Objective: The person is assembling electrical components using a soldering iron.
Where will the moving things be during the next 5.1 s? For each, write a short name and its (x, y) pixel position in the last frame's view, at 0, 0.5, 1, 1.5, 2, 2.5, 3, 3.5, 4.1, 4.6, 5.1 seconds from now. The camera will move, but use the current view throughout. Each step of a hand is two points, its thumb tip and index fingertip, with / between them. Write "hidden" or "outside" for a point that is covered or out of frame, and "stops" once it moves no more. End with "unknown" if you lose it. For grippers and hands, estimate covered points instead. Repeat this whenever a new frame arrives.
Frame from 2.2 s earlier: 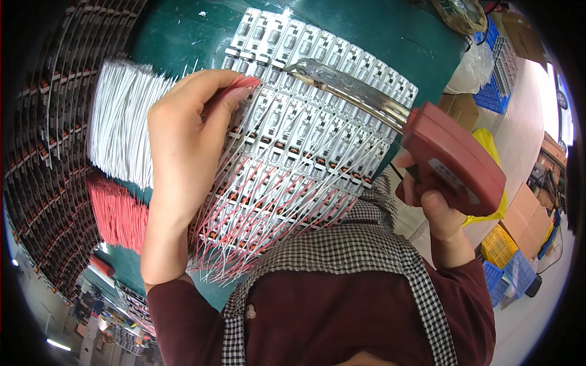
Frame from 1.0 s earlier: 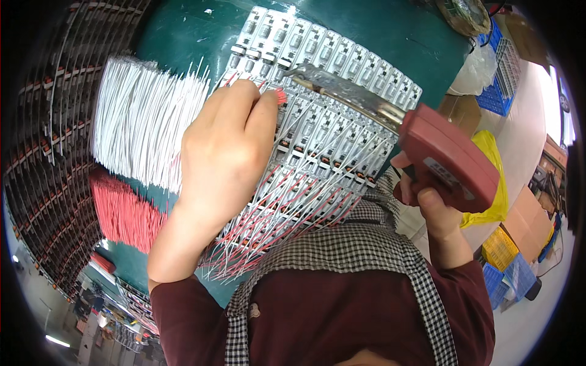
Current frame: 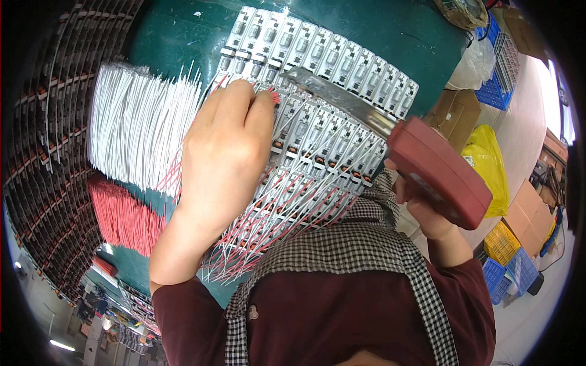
red soldering gun: (424, 162) (427, 167) (421, 169) (434, 174) (430, 181) (439, 183) (438, 183) (445, 189) (440, 189) (443, 192) (438, 190)
bunch of red wires: (275, 96) (288, 103) (289, 103) (303, 106) (305, 108) (326, 114) (332, 113) (322, 114) (335, 118) (342, 118) (349, 123)
left hand: (258, 119)/(261, 100) (268, 124)/(276, 100) (269, 124)/(276, 101) (281, 129)/(291, 104) (287, 125)/(292, 108) (306, 128)/(314, 113) (310, 132)/(320, 112) (301, 130)/(311, 110) (315, 136)/(323, 117) (323, 129)/(328, 118) (327, 137)/(338, 120)
right hand: (394, 206)/(402, 139) (405, 219)/(412, 136) (390, 204)/(398, 156) (414, 215)/(419, 150) (401, 215)/(404, 176) (409, 213)/(412, 183) (411, 217)/(415, 177) (410, 218)/(417, 183) (425, 223)/(415, 184) (411, 216)/(415, 188) (412, 216)/(413, 190)

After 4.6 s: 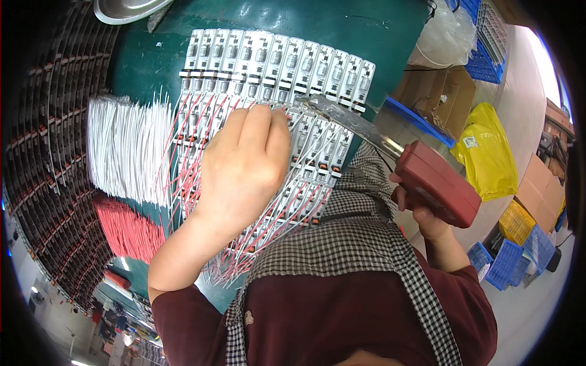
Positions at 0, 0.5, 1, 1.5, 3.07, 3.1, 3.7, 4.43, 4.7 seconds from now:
red soldering gun: (426, 176) (421, 175) (417, 175) (427, 176) (427, 177) (427, 177) (422, 179) (440, 175) (437, 181)
bunch of red wires: (288, 116) (296, 120) (295, 122) (294, 123) (297, 120) (296, 120) (312, 123) (303, 118) (317, 125)
left hand: (272, 131)/(274, 119) (278, 137)/(284, 120) (278, 141)/(280, 125) (273, 145)/(281, 120) (286, 137)/(287, 133) (286, 137)/(288, 131) (296, 145)/(301, 131) (291, 133)/(292, 127) (301, 147)/(311, 132)
right hand: (393, 205)/(395, 175) (394, 206)/(394, 178) (394, 207)/(392, 170) (422, 215)/(407, 165) (406, 207)/(408, 169) (409, 209)/(409, 168) (405, 212)/(408, 165) (427, 215)/(422, 156) (426, 219)/(423, 158)

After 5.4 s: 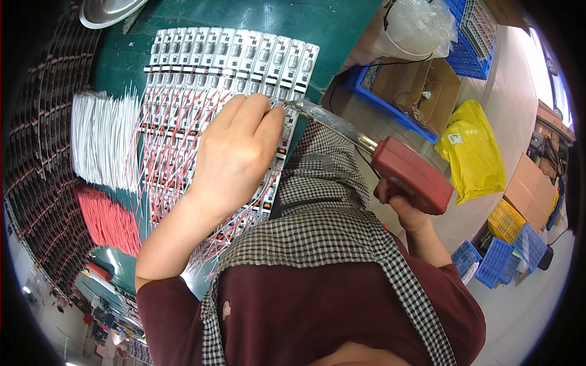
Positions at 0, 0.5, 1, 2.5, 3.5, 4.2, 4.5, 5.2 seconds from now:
red soldering gun: (401, 167) (398, 169) (410, 172) (399, 179) (462, 55) (466, 79) (459, 67) (463, 98)
white circuit panel with wires: (218, 136) (218, 136) (218, 136) (218, 136) (209, 132) (142, 354) (147, 362) (150, 327)
left hand: (267, 131)/(276, 111) (267, 132)/(276, 112) (268, 134)/(277, 113) (279, 134)/(289, 114) (253, 167)/(255, 127) outside outside unknown
right hand: (379, 202)/(383, 157) (382, 204)/(387, 147) (391, 209)/(389, 157) (381, 206)/(390, 157) (447, 57)/(449, 41) (456, 72)/(450, 57) (449, 65)/(449, 47) (451, 102)/(452, 83)

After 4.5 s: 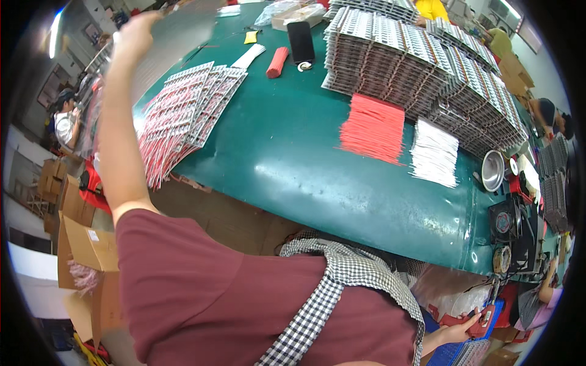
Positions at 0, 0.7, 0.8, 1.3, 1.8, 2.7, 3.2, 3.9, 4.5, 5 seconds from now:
red soldering gun: (480, 320) (475, 325) (472, 326) (462, 335) (464, 328) (449, 347) (495, 320) (532, 283) (497, 312) (472, 324)
white circuit panel with wires: (156, 59) (177, 92) stops
bare white circuit panel: (386, 38) (391, 38) (384, 39) (394, 47) (396, 89) (446, 220) (452, 230) stops
bunch of white wires: hidden hidden hidden hidden hidden hidden hidden hidden (442, 163) (430, 165)
left hand: (143, 30)/(154, 14) (398, 49)/(400, 23) (411, 65)/(408, 40) (393, 66)/(414, 56) (334, 85)/(371, 81) (445, 267)/(466, 247) (406, 257)/(437, 242) (479, 212)/(483, 206) (436, 182)/(436, 176) (436, 169)/(433, 169)
right hand: (480, 314)/(483, 313) (473, 321)/(476, 319) (469, 322)/(473, 320) (460, 330)/(463, 329) (462, 323)/(465, 322) (446, 343)/(451, 342) (493, 313)/(498, 314) (527, 278)/(529, 279) (492, 305)/(494, 306) (466, 320)/(471, 319)

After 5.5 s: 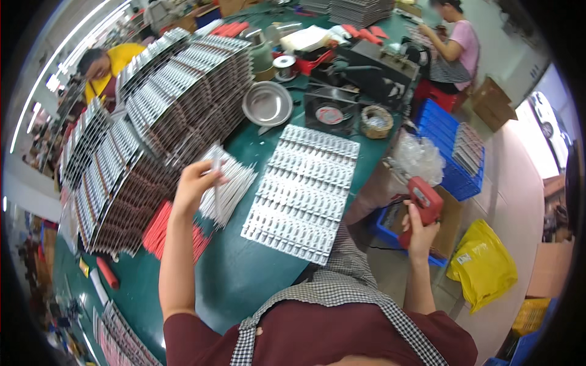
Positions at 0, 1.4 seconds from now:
red soldering gun: (423, 198) (320, 226)
bunch of white wires: (217, 181) (269, 271)
left hand: (219, 170)/(223, 167) (285, 252)/(293, 252)
right hand: (412, 207)/(416, 196) (331, 240)/(321, 209)

